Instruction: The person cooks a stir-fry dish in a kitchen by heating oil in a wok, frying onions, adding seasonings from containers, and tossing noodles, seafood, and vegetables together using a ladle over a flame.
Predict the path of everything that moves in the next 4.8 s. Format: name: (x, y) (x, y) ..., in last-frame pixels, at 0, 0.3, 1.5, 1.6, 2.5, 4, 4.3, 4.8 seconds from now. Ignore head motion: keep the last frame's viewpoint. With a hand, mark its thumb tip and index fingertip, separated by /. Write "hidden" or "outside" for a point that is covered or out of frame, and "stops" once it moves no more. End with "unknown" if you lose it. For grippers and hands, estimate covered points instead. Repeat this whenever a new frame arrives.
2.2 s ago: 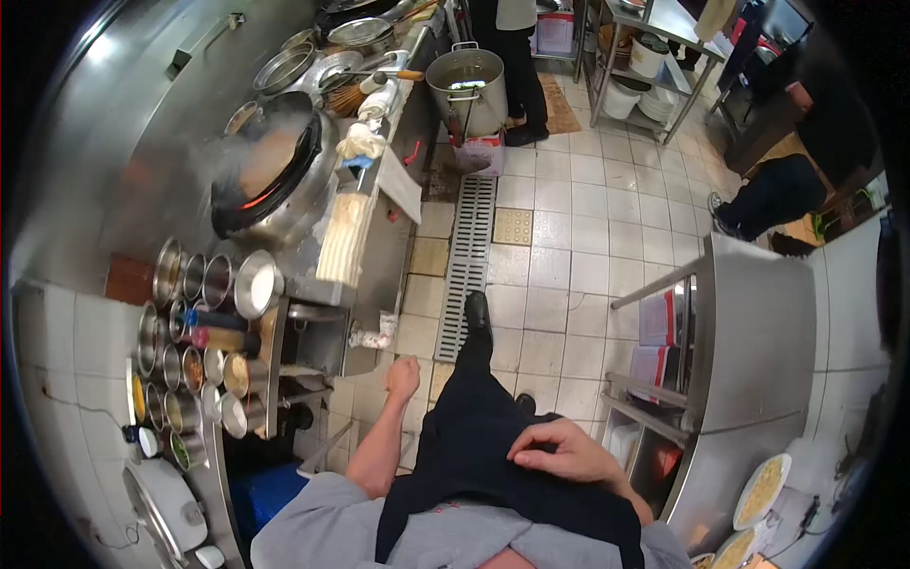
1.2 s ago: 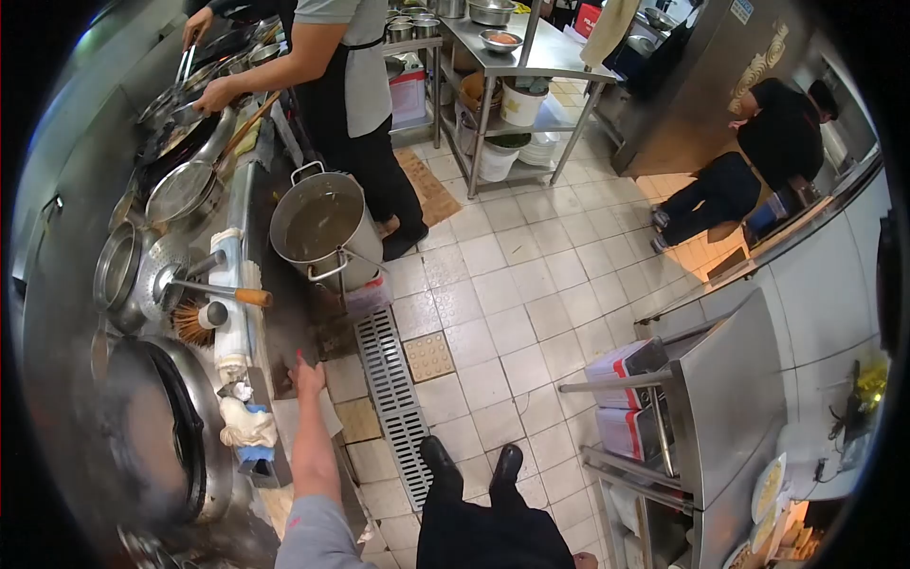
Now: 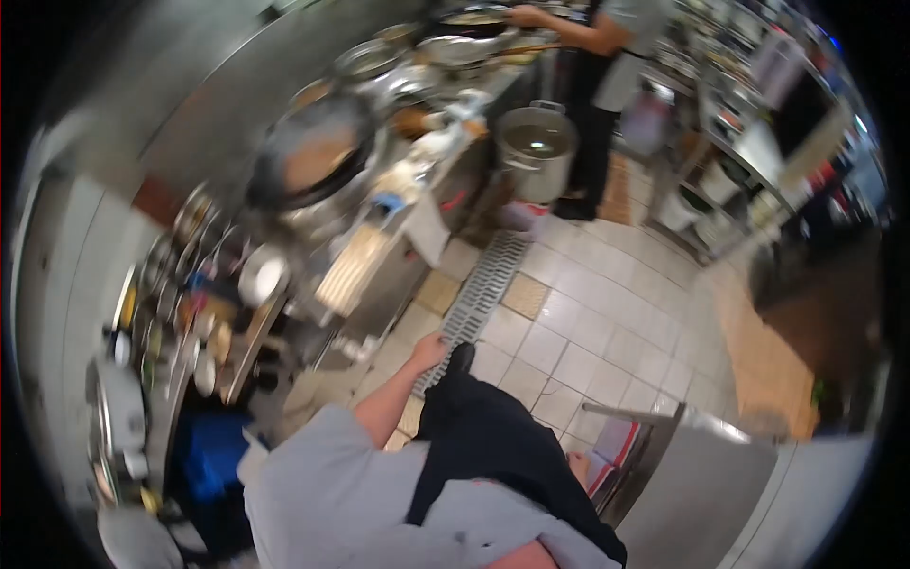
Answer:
left hand: (443, 347)/(442, 342) (432, 392)/(428, 385) (401, 378)/(399, 371) (403, 372)/(404, 363) (414, 365)/(417, 352) (422, 352)/(424, 344) (432, 342)/(436, 333) (417, 353)/(422, 346)
right hand: (568, 454)/(563, 457) (569, 462)/(566, 464) (543, 462)/(539, 464) (543, 457)/(539, 460) (540, 453)/(535, 454) (426, 370)/(439, 373) (439, 357)/(429, 368) (463, 366)/(438, 351)

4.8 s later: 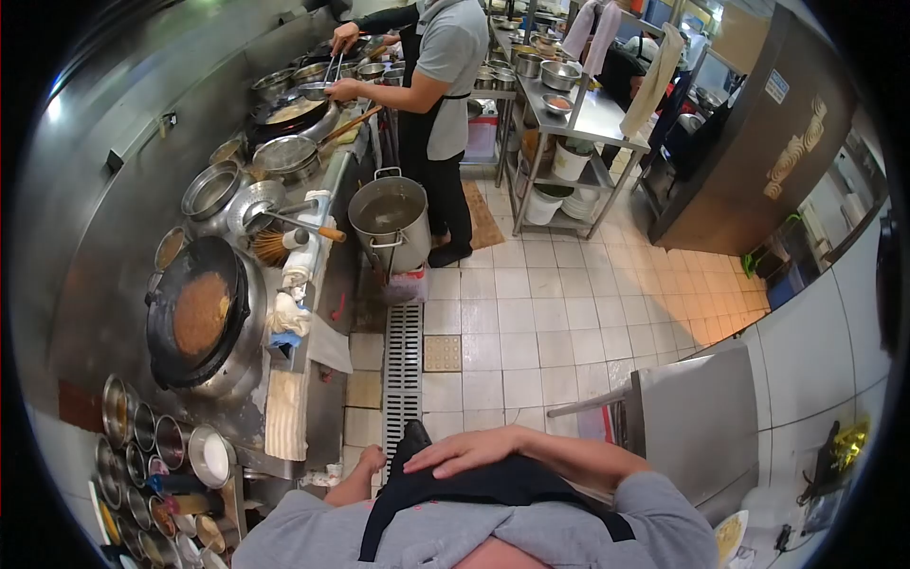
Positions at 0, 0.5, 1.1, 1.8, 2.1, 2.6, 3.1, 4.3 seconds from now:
right hand: (439, 476)/(409, 472) (476, 519)/(401, 490) unknown

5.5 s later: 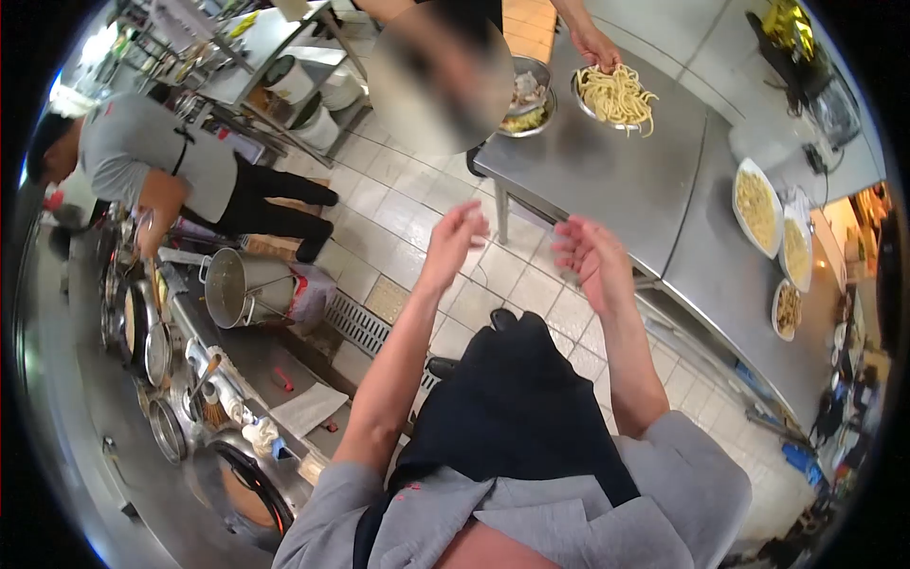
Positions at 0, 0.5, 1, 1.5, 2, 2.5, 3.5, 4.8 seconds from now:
steel seafood bowl: (526, 85) (568, 127) (546, 110) (256, 369) (215, 522) (211, 549) (283, 498) (661, 152)
steel noodle bowl: (611, 95) (611, 95) (644, 148) (524, 145) (190, 395) (198, 506) (272, 504) (661, 154)
steel vegetable bowl: (525, 117) (525, 117) (525, 117) (525, 117) (525, 117) (525, 117) (525, 117) (559, 150)
left hand: (477, 217)/(479, 203) (553, 145)/(550, 156) (525, 130)/(526, 129) (297, 388)/(296, 390) (235, 519)/(237, 521) (237, 545)/(245, 547) (321, 483)/(323, 481) (554, 116)/(552, 116)
right hand: (588, 226)/(571, 221) (652, 197)/(647, 197) (666, 179)/(664, 174) (620, 162)/(610, 152) (201, 361)/(202, 359) (203, 489)/(202, 488) (203, 453)/(212, 456) (252, 349)/(255, 347)

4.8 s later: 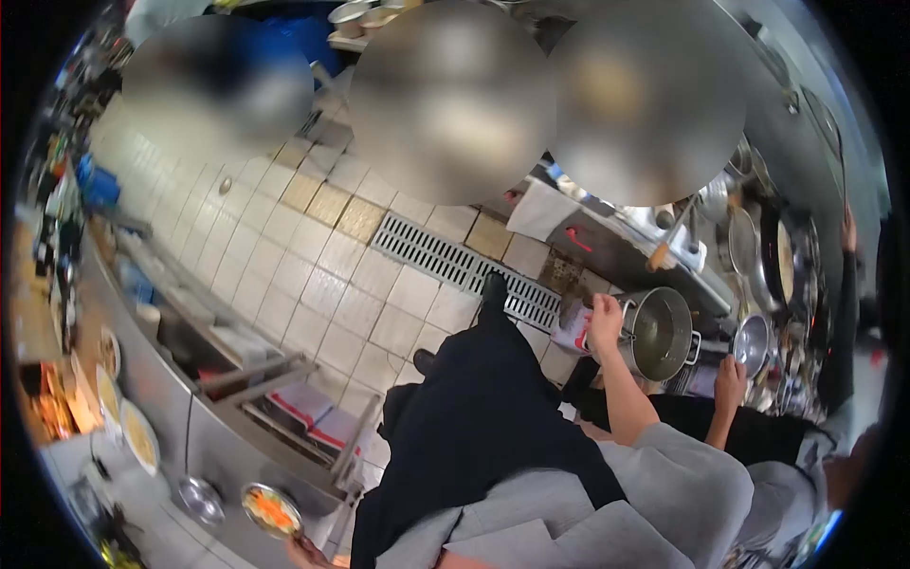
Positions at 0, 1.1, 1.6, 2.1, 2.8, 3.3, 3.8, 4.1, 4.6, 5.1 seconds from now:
long steel ladle with wooden handle: (678, 228) (639, 120) (640, 139) (650, 148) (632, 154) (640, 145) (657, 156) (646, 133) (643, 122) (634, 100)
steel vegetable bowl: (272, 509) (507, 90) (572, 41) (631, 34) (432, 149) (256, 480) (268, 503) hidden hidden hidden
left hand: (286, 532)/(288, 532) (479, 106)/(477, 103) (541, 42)/(537, 44) (619, 48)/(615, 48) (410, 187)/(409, 194) (277, 487)/(280, 487) (274, 419)/(280, 420) (432, 240)/(426, 239) (510, 211)/(502, 211) (497, 140)/(495, 132)
right hand: (597, 295)/(597, 295) (656, 157)/(658, 147) (659, 183)/(665, 169) (661, 190)/(673, 179) (651, 186)/(655, 178) (640, 197)/(643, 198) (682, 218)/(688, 198) (666, 183)/(673, 169) (664, 165)/(669, 153) (650, 113)/(652, 112)

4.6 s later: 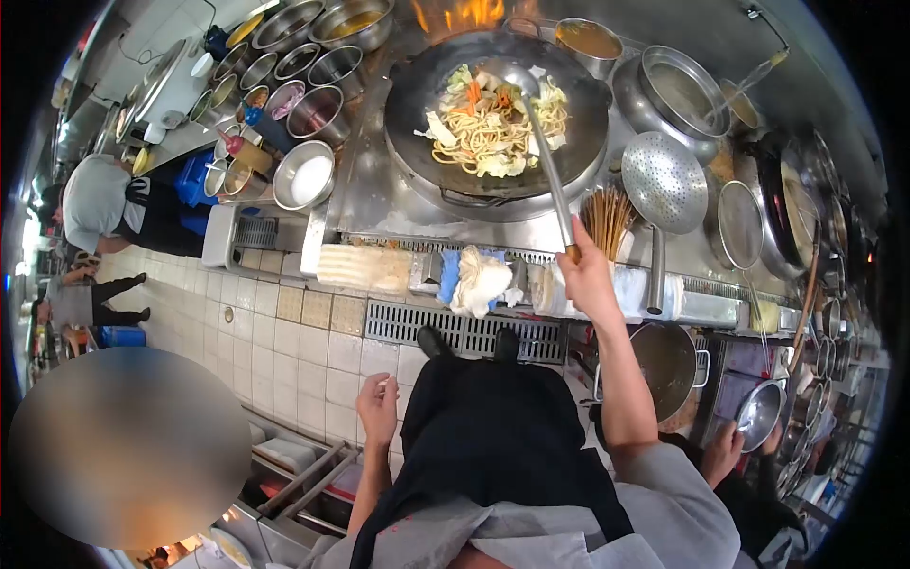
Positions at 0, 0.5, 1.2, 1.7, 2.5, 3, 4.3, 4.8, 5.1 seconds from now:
long steel ladle with wooden handle: (546, 156) (504, 127) (525, 201) (564, 158) (575, 190) (541, 191) (523, 240) (535, 249) (544, 228)
black wok: (496, 117) (496, 117) (496, 117) (496, 117) (496, 117) (496, 117) (490, 147) (493, 140) (490, 156)
crumpled white cloth: (479, 282) (479, 282) (479, 282) (479, 282) (487, 273) (446, 266) (459, 244) (471, 232) (457, 276)
left hand: (394, 381)/(391, 376) (355, 315)/(351, 305) (373, 300)/(368, 289) (381, 332)/(375, 322) (482, 302)/(484, 266) (439, 254)/(457, 251) (450, 228)/(451, 230) (466, 217)/(467, 218) (454, 267)/(457, 257)
right hand: (561, 257)/(572, 221) (513, 193)/(528, 171) (546, 315)/(562, 282) (555, 245)/(577, 212) (558, 298)/(586, 258) (528, 291)/(548, 254) (567, 365)/(581, 315) (590, 374)/(602, 322) (579, 349)/(594, 301)

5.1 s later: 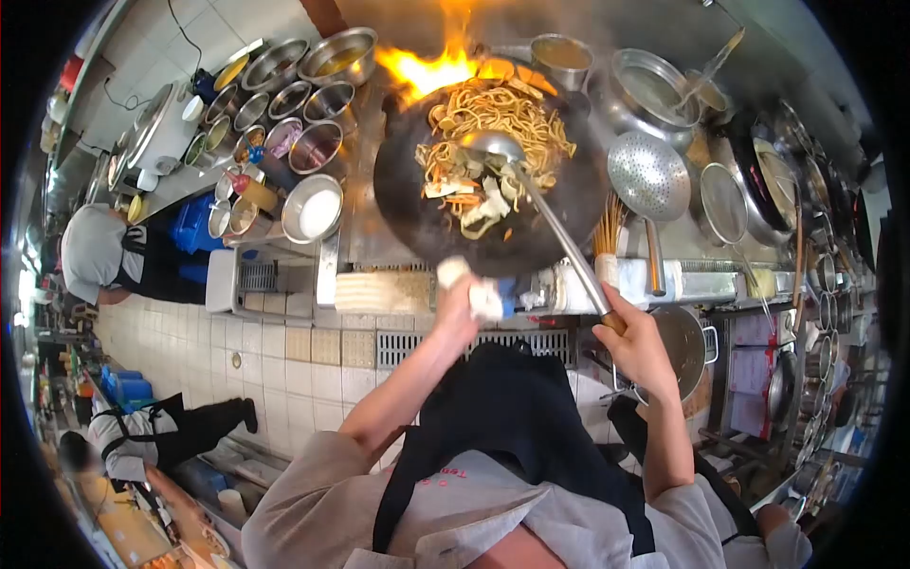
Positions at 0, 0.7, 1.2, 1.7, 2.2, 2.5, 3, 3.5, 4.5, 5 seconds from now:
long steel ladle with wooden handle: (556, 228) (559, 218) (574, 168) (533, 173) (559, 214) (552, 180) (294, 86) (294, 102) (462, 221) (499, 239)
black wok: (491, 174) (488, 137) stops
crumpled white cloth: (473, 289) (503, 280) (500, 288) stops
left hand: (475, 277)/(476, 268) (504, 301)/(491, 272) (497, 320)/(480, 278) (433, 379)/(420, 373) (415, 434)/(412, 440) (392, 404)/(388, 405) (331, 415)/(333, 417) (339, 422)/(338, 423) (320, 384)/(321, 383) (330, 424)/(332, 424)
right hand: (603, 328)/(609, 284) (603, 300)/(604, 267) (594, 256)/(598, 223) (607, 235)/(592, 202) (613, 327)/(615, 291) (574, 305)/(587, 264) (303, 105)/(306, 106) (325, 132)/(309, 139) (442, 338)/(464, 305) (525, 345)/(541, 304)

